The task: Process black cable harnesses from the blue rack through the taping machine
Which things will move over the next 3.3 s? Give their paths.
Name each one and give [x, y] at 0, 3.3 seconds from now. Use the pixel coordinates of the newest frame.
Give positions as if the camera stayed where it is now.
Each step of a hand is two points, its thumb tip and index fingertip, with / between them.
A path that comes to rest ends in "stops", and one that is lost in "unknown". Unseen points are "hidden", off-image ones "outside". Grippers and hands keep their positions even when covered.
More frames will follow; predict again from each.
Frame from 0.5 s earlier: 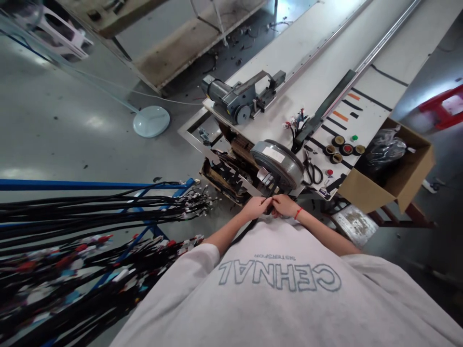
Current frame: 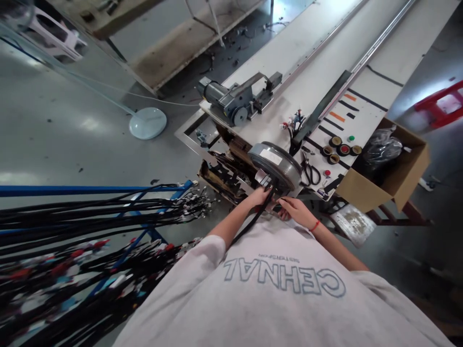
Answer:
right hand: [277, 201]/[275, 206] [375, 174]/[370, 174]

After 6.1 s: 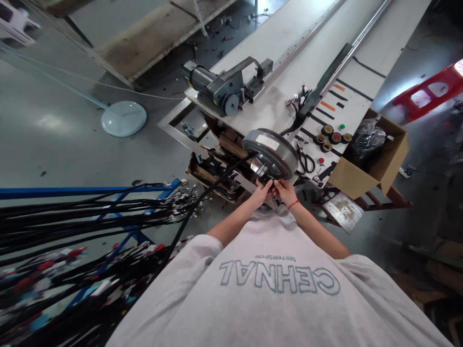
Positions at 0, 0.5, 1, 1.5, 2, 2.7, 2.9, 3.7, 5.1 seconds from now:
black cable harness: [242, 161] [242, 161] [242, 161] [242, 161] [242, 161] [247, 165] [247, 163] [242, 191] [255, 178]
left hand: [275, 177]/[274, 181] [257, 170]/[264, 180] [260, 168]/[265, 181] [261, 176]/[260, 178] [265, 170]/[259, 173] [246, 160]/[246, 169] [244, 161]/[242, 172] [239, 197]/[241, 204] [251, 180]/[253, 186]
right hand: [273, 178]/[275, 184] [260, 169]/[259, 172] [281, 187]/[276, 189] [267, 189]/[260, 172] [274, 185]/[269, 184] [255, 173]/[259, 168] [255, 168]/[255, 171] [251, 166]/[252, 172] [323, 156]/[334, 162]

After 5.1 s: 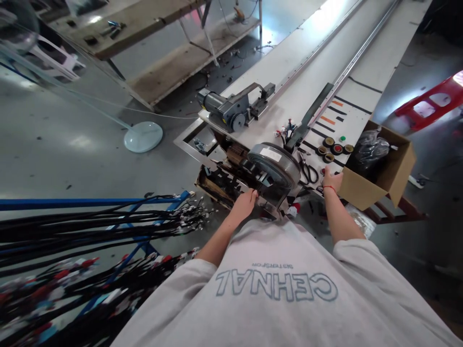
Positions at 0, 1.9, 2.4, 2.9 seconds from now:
left hand: [255, 191]/[257, 197] [262, 199]/[253, 205] [256, 205]/[248, 214] [262, 202]/[256, 210]

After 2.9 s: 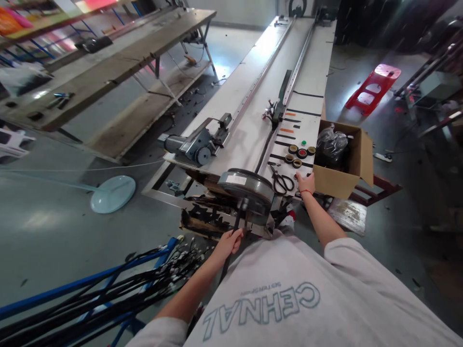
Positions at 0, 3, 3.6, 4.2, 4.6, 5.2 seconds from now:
black cable harness: [238, 218] [249, 161] [249, 161] [249, 161] [249, 161] [222, 210]
black scissors: [280, 181] [280, 181] [282, 185] [284, 191] [245, 223] [288, 189]

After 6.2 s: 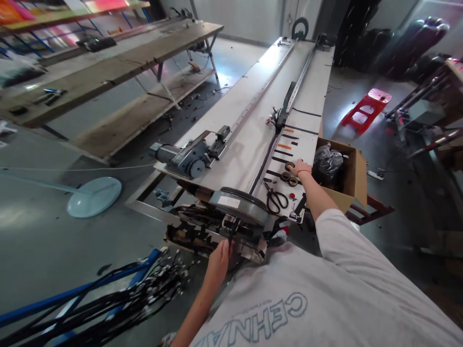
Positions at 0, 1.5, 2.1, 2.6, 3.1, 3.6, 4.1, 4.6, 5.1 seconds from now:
black cable harness: [231, 237] [202, 248] [203, 267] [209, 253] [210, 254] [207, 270] [210, 264] stops
left hand: [230, 241]/[233, 250] [219, 233]/[225, 233] [231, 241]/[233, 240] [231, 240]/[235, 239] [229, 245]/[228, 245] [224, 262]/[223, 273] [233, 247]/[233, 256] [233, 243]/[233, 254] [231, 244]/[234, 250]
right hand: [288, 165]/[299, 160] [235, 224]/[234, 225] [224, 231]/[215, 222] [291, 189]/[308, 187] stops

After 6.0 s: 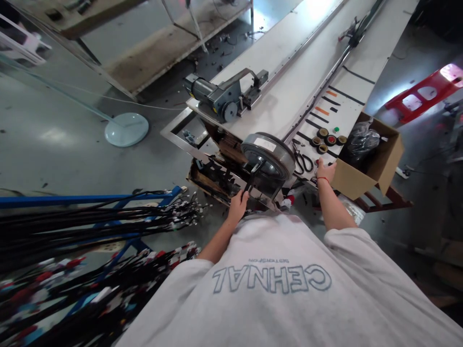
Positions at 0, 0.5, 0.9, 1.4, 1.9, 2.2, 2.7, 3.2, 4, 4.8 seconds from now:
black cable harness: [249, 185] [251, 185] [250, 183] [251, 183] [245, 190] [243, 193] [246, 189] [249, 182] [255, 188] [255, 188]
black scissors: [302, 159] [302, 159] [302, 159] [302, 159] [302, 159] [302, 159] [302, 159] [302, 159] hidden [255, 187]
left hand: [247, 192]/[249, 198] [249, 189]/[250, 195] [248, 190]/[249, 196] [250, 188]/[252, 193] [241, 205]/[240, 207] [238, 208]/[237, 213] [243, 199]/[244, 197] [253, 184]/[253, 188] [265, 171]/[258, 178] [245, 162]/[242, 162]
right hand: [320, 159]/[334, 162] [320, 159]/[334, 162] [320, 159]/[334, 162] [320, 159]/[334, 162] [320, 159]/[334, 161] [320, 159]/[334, 161] [320, 159]/[334, 162] [320, 159]/[334, 162] [278, 133]/[275, 145] [253, 175]/[251, 200]

